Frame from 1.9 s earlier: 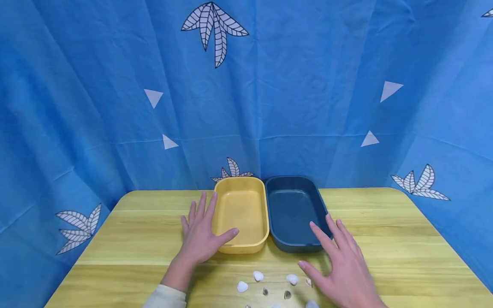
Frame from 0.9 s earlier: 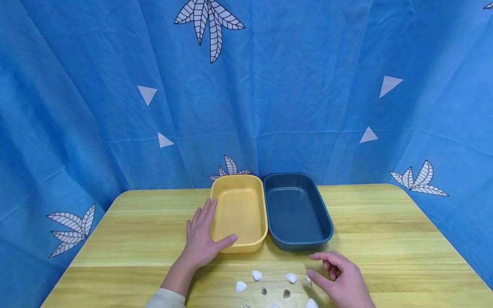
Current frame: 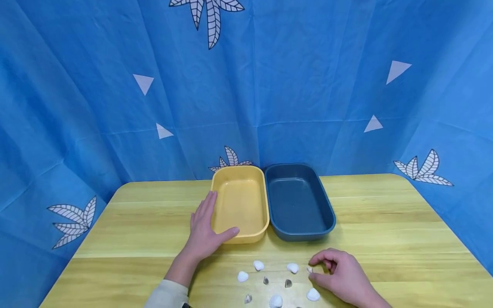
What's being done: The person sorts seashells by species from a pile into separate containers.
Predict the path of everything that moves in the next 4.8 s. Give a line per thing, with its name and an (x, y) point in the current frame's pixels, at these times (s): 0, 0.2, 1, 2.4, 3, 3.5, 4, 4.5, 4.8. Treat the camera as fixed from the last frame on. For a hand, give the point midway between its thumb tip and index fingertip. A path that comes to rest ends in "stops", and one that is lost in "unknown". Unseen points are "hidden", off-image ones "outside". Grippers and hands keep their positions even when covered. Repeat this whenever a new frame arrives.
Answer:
small brown and white seashell: (310, 269) (310, 270) (309, 271) (316, 274) (320, 260) (319, 228) (315, 194) (307, 182) (304, 185)
right hand: (310, 269) (311, 269) (310, 270) (317, 273) (322, 258) (320, 226) (315, 193) (307, 182) (305, 184)

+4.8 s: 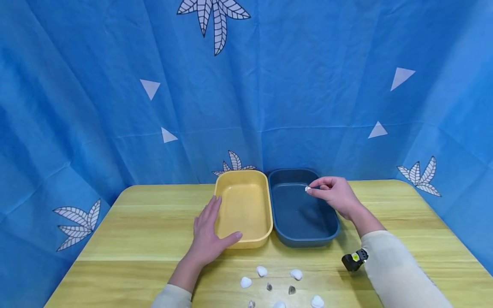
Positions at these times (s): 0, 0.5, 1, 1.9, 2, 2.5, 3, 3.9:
small brown and white seashell: (308, 189) (306, 191) (303, 210) stops
right hand: (308, 188) (307, 190) (308, 190) (308, 199) (307, 204) (304, 233) (303, 258) (297, 280)

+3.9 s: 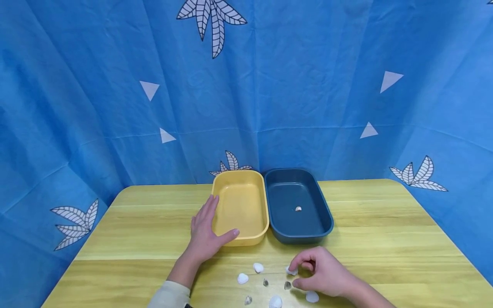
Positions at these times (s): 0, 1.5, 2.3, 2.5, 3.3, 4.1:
right hand: (292, 277) (288, 284) (289, 287) stops

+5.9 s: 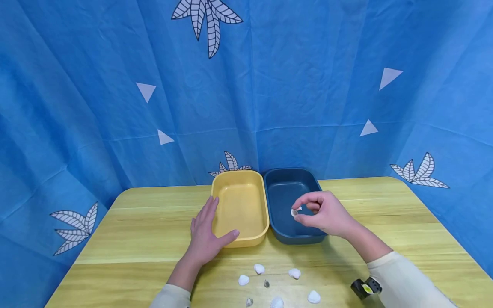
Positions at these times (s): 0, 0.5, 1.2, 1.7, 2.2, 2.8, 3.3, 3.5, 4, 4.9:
small brown ribbed seashell: (294, 212) (289, 195) (285, 192) stops
right hand: (296, 214) (289, 195) (286, 192) (285, 192) (286, 191) (290, 203) (293, 240) (295, 259) (300, 293) outside

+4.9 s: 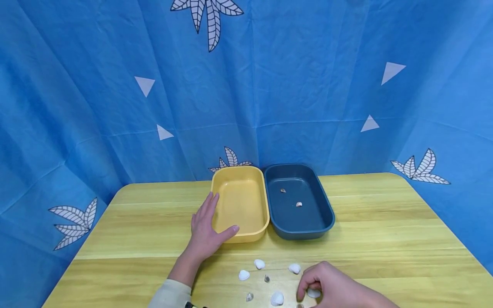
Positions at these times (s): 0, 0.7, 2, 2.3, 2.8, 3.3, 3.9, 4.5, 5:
small tan and white seashell: (300, 305) (299, 306) (300, 275) (300, 252) (296, 223) (290, 191) (288, 180) stops
right hand: (302, 302) (301, 306) (304, 273) (305, 254) (300, 224) (292, 194) (289, 182) stops

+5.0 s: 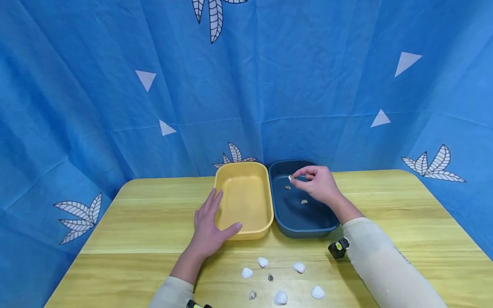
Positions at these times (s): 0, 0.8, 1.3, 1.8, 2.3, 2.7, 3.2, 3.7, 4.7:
small tan and white seashell: (291, 178) (291, 200) stops
right hand: (292, 179) (292, 179) (288, 192) (283, 219) (277, 246) (272, 263) (270, 276) stops

